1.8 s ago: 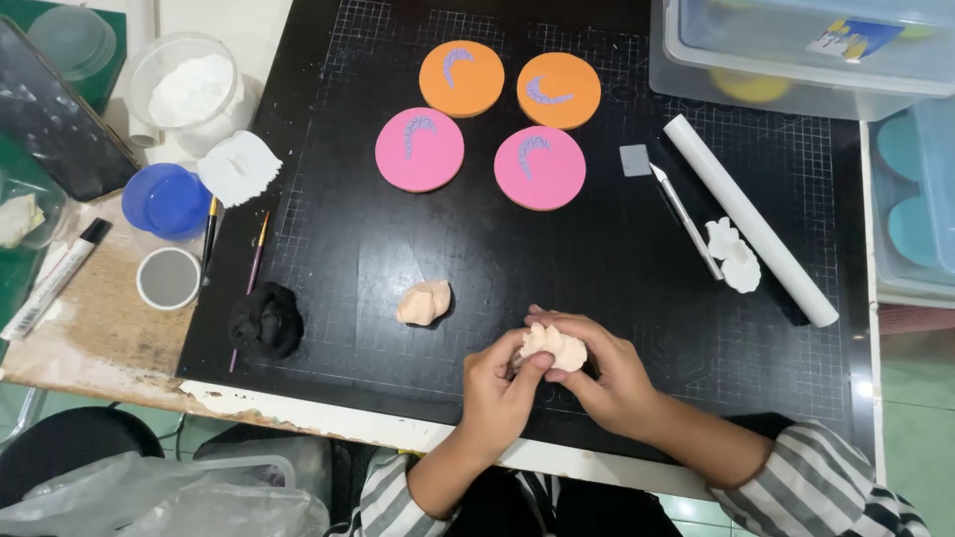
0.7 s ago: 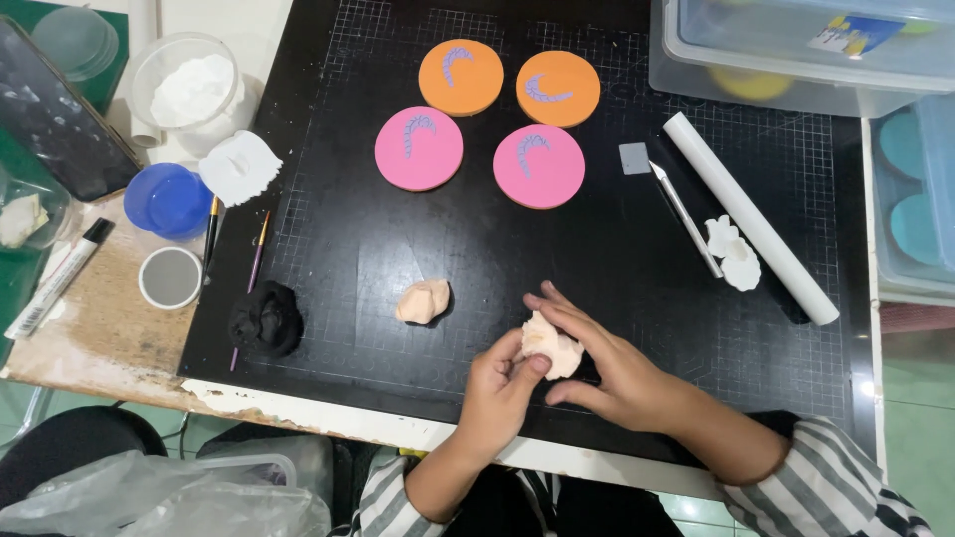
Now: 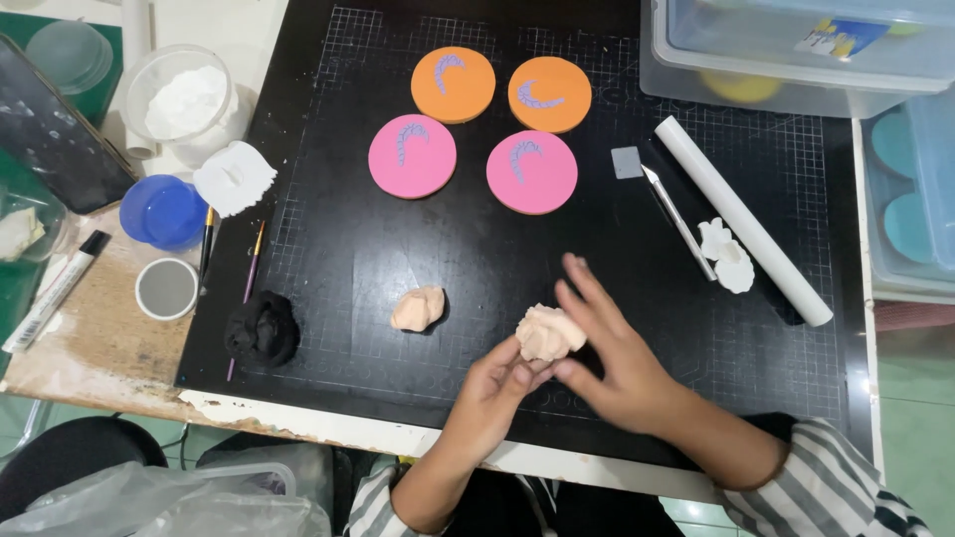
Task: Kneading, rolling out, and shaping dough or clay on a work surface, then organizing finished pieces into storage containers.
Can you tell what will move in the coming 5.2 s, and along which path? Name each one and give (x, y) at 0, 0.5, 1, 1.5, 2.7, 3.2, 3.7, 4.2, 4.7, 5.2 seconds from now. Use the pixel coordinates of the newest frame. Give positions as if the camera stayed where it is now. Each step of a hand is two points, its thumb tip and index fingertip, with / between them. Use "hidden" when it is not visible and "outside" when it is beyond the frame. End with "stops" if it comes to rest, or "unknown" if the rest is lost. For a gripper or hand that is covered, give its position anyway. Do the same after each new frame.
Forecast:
peach clay piece: (548, 334) (554, 363) (565, 331) (533, 349) (555, 351) (617, 296) (562, 373) (589, 375) (623, 345) (599, 319)
peach clay lump: (418, 309) (418, 309) (418, 309) (418, 309) (418, 309) (409, 299) (504, 367) (489, 360) (326, 208) (330, 213)
left hand: (528, 369)/(550, 326) (548, 366)/(560, 360) (532, 352)/(551, 331) (523, 356)/(540, 327) (547, 397)/(554, 334) (425, 327)/(404, 279) (526, 393)/(522, 347) (522, 376)/(528, 369) (342, 221)/(312, 195) (352, 239)/(320, 184)
right hand: (556, 362)/(560, 285) (540, 406)/(527, 329) (596, 312)/(570, 290) (559, 383)/(568, 293) (547, 363)/(539, 329) (585, 301)/(584, 249) (533, 379)/(515, 356) (544, 374)/(546, 365) (660, 286)/(611, 334) (620, 293)/(589, 283)

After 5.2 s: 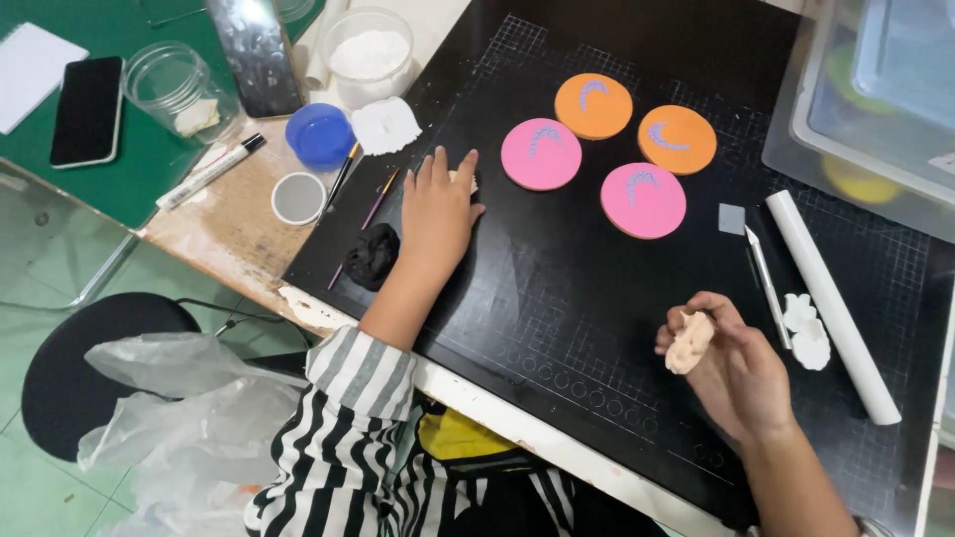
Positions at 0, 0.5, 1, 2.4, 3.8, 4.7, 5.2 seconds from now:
peach clay piece: (689, 342) (653, 315) (650, 314) (639, 337) (637, 420) (644, 419) (617, 391)
black clay lump: (372, 255) (374, 235) (380, 236) (239, 248) (262, 255) stops
left hand: (475, 208)/(470, 152) (414, 244)/(385, 209) (404, 225)/(382, 229) (276, 245)/(199, 213) (614, 350)/(622, 268) (630, 454)/(638, 336) (644, 388)/(610, 317)
right hand: (719, 323)/(690, 308) (655, 329)/(653, 287) (653, 330)/(649, 289) (628, 354)/(632, 306) (703, 475)/(658, 337) (713, 430)/(696, 315) (748, 353)/(726, 286)

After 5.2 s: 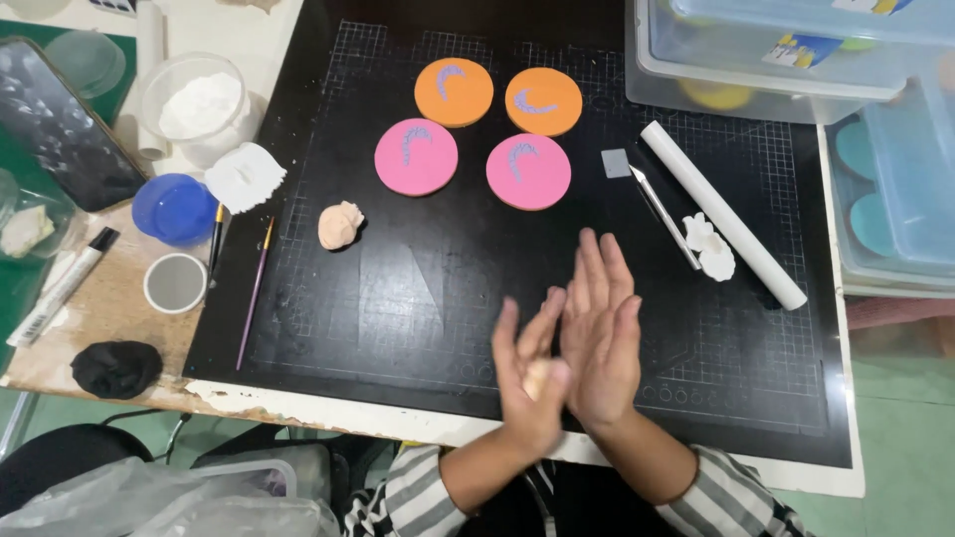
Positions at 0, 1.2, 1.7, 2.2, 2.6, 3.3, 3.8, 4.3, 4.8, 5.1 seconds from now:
peach clay piece: (537, 377) (540, 425) (569, 418) (568, 415) (576, 403) (491, 328) (480, 296) (529, 280) (522, 309) (518, 323)
white rolling pin: (724, 215) (724, 215) (724, 215) (724, 215) (724, 215) (724, 215) (724, 215) (706, 203) (709, 220) (719, 206)
pink disc with blue decoration: (528, 172) (528, 172) (528, 172) (528, 172) (528, 172) (528, 172) (523, 174) (514, 142) stops
left hand: (561, 366)/(512, 305) (594, 426)/(596, 374) (516, 447)/(521, 346) (527, 447)/(509, 342) (529, 455)/(502, 343) (443, 284)/(487, 272) (488, 295)/(478, 236) (554, 202)/(547, 159) (615, 282)/(616, 222) (637, 365)/(658, 301)
right hand: (639, 301)/(608, 239) (564, 440)/(530, 344) (623, 416)/(575, 291) (631, 393)/(571, 285) (635, 351)/(603, 254) (612, 245)/(609, 204) (542, 209)/(541, 165) (699, 200)/(699, 171) (728, 245)/(737, 226) (729, 237)/(746, 223)

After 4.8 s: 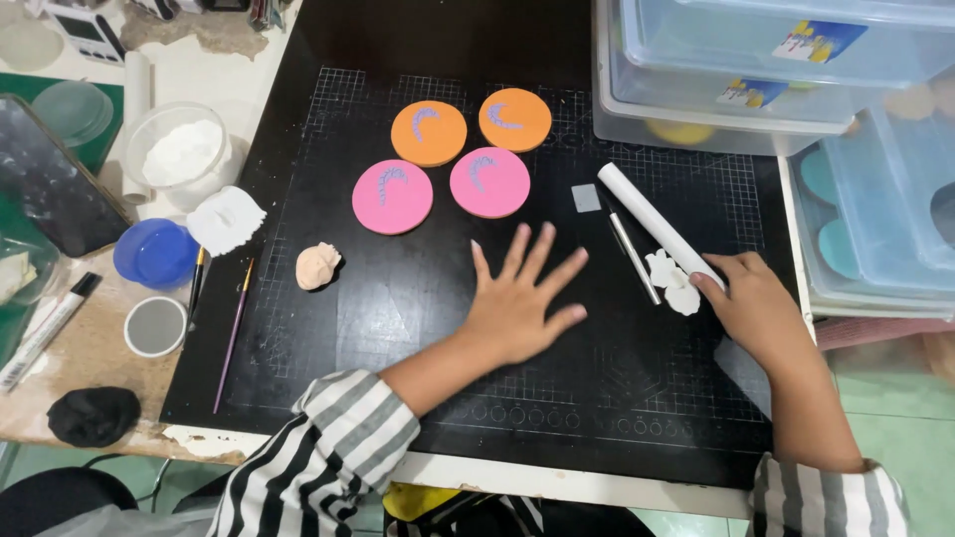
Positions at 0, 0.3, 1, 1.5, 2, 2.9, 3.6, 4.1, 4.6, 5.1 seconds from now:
peach clay piece: (498, 344) (496, 358) hidden hidden (524, 318) (514, 318) (511, 309) stops
white rolling pin: (680, 251) (692, 235) (650, 221) (657, 221) (701, 207) (614, 230) (523, 314) (521, 325) (526, 336) (525, 296)
left hand: (587, 317)/(588, 257) (611, 399)/(630, 335) (611, 362)/(626, 300) (607, 384)/(634, 332) (529, 327)/(519, 287) (489, 330)/(496, 301) (486, 254)/(496, 227) (481, 276)/(500, 235) (487, 289)/(494, 246) (475, 208)/(498, 166)
right hand: (698, 275)/(707, 256) (698, 269)/(715, 254) (653, 269)/(684, 248) (657, 260)/(686, 252) (700, 259)/(705, 240) (636, 299)/(630, 255) (582, 302)/(603, 342) (587, 321)/(597, 323) (593, 324)/(602, 329) (595, 247)/(608, 271)

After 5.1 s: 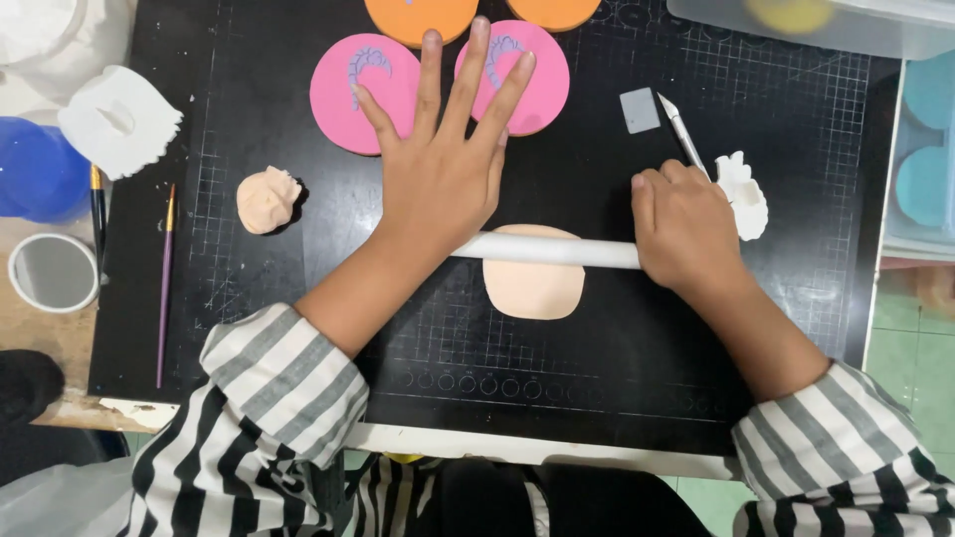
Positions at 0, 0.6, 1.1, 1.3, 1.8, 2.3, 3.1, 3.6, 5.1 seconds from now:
peach clay piece: (533, 274) (533, 274) (533, 274) (533, 274) (535, 288) (548, 330) (527, 302) (565, 301) (548, 331)
white rolling pin: (549, 251) (555, 285) (620, 212) (625, 213) (632, 208) stops
left hand: (487, 120)/(530, 57) (509, 265)/(522, 204) (373, 196)/(454, 175) (364, 204)/(481, 188) (476, 265)/(503, 237) (540, 328)/(543, 317) (523, 287)/(534, 265) (531, 319)/(540, 270) (540, 344)/(551, 291)
right hand: (641, 180)/(650, 211) (600, 293)/(604, 253) (656, 258)/(672, 221) (610, 264)/(610, 232) (559, 263)/(563, 238) (568, 316)/(561, 268) (535, 365)/(522, 350) (583, 294)/(589, 265) (563, 378)/(582, 320)

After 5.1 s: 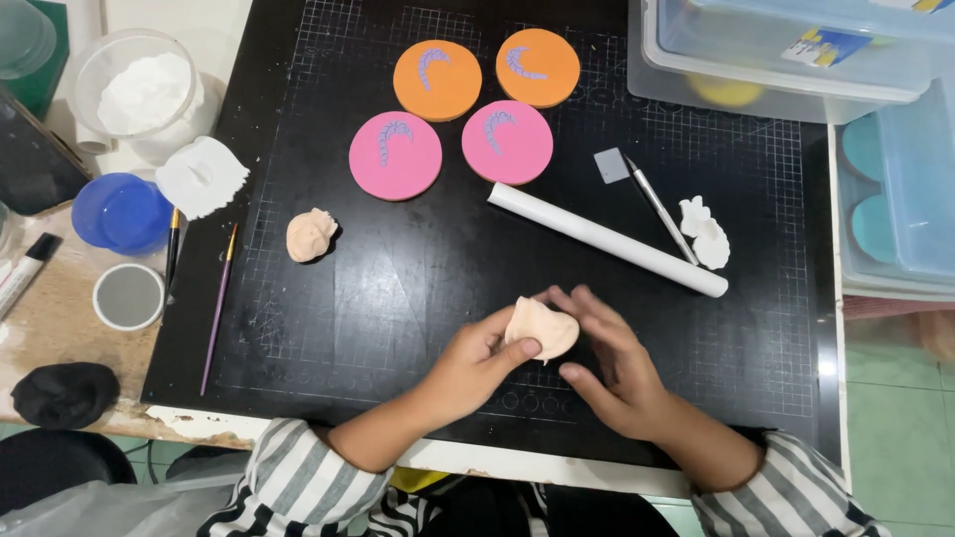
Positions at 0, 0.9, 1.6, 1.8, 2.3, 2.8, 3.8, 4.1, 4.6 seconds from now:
peach clay piece: (542, 328) (541, 314) (557, 318) (521, 317) (560, 345) (524, 322) (519, 324) (551, 355) (543, 350)
left hand: (537, 342)/(545, 302) (543, 344)/(546, 299) (539, 332)/(547, 285) (544, 345)/(544, 278) (547, 344)/(550, 362) (546, 344)/(537, 274) (545, 343)/(546, 287) (550, 356)/(548, 375) (553, 354)/(560, 288)
right hand: (557, 371)/(568, 313) (542, 368)/(552, 280) (558, 338)/(561, 271) (539, 379)/(536, 317) (563, 347)/(546, 326) (536, 382)/(554, 320) (534, 374)/(541, 302) (535, 378)/(531, 332) (543, 362)/(558, 293)

